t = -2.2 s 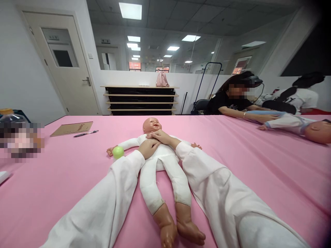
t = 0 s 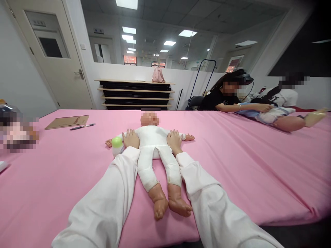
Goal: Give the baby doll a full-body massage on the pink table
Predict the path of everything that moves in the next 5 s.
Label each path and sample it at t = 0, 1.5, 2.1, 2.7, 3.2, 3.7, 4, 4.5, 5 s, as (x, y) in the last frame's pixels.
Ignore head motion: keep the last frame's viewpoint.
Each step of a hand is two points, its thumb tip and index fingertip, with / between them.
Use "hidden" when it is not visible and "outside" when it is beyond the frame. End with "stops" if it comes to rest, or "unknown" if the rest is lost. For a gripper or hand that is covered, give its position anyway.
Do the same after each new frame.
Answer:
left hand: (135, 135)/(133, 130) (136, 132)/(135, 128) (146, 135)/(147, 130) (149, 156)/(153, 147) (155, 182)/(163, 182) (152, 165)/(159, 165) (150, 173)/(157, 180) (155, 168)/(161, 168) (141, 153)/(147, 150)
right hand: (170, 134)/(170, 131) (171, 134)/(170, 128) (166, 178)/(154, 177) (165, 164)/(158, 152) (168, 172)/(159, 165) (168, 177)/(159, 175) (173, 181)/(165, 181) (169, 171)/(160, 158) (176, 165)/(165, 158)

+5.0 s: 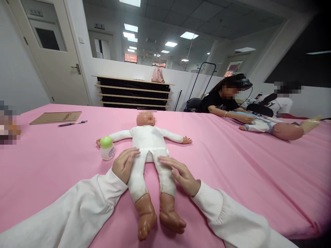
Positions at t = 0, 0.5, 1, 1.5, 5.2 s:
left hand: (132, 155)/(139, 152) (145, 177)/(151, 184) (139, 157)/(139, 147) (128, 157)/(132, 173) unknown
right hand: (170, 171)/(159, 161) (163, 195)/(151, 190) (165, 161)/(161, 148) (175, 167)/(167, 178) (176, 133)/(175, 132)

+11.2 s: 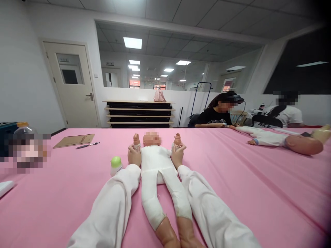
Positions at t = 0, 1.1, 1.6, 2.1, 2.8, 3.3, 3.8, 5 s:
right hand: (175, 144)/(179, 143) (170, 152)/(180, 141) (172, 163)/(171, 160) (171, 152)/(177, 142) (169, 147)/(167, 142) (170, 150)/(180, 142) unknown

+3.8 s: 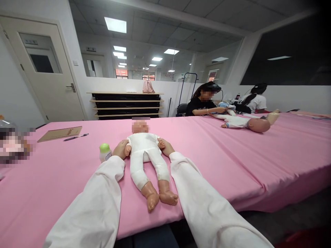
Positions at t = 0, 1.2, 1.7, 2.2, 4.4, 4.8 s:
left hand: (128, 149)/(130, 141) (130, 133)/(127, 130) (129, 144)/(128, 140) (128, 146)/(128, 139) (128, 144)/(127, 138) (130, 135)/(126, 131)

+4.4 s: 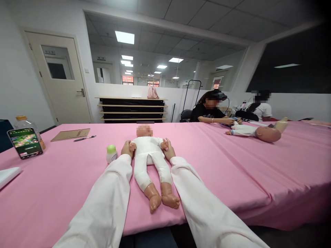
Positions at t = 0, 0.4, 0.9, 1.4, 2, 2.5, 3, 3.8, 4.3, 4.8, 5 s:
left hand: (132, 147)/(131, 142) (135, 138)/(131, 135) unknown

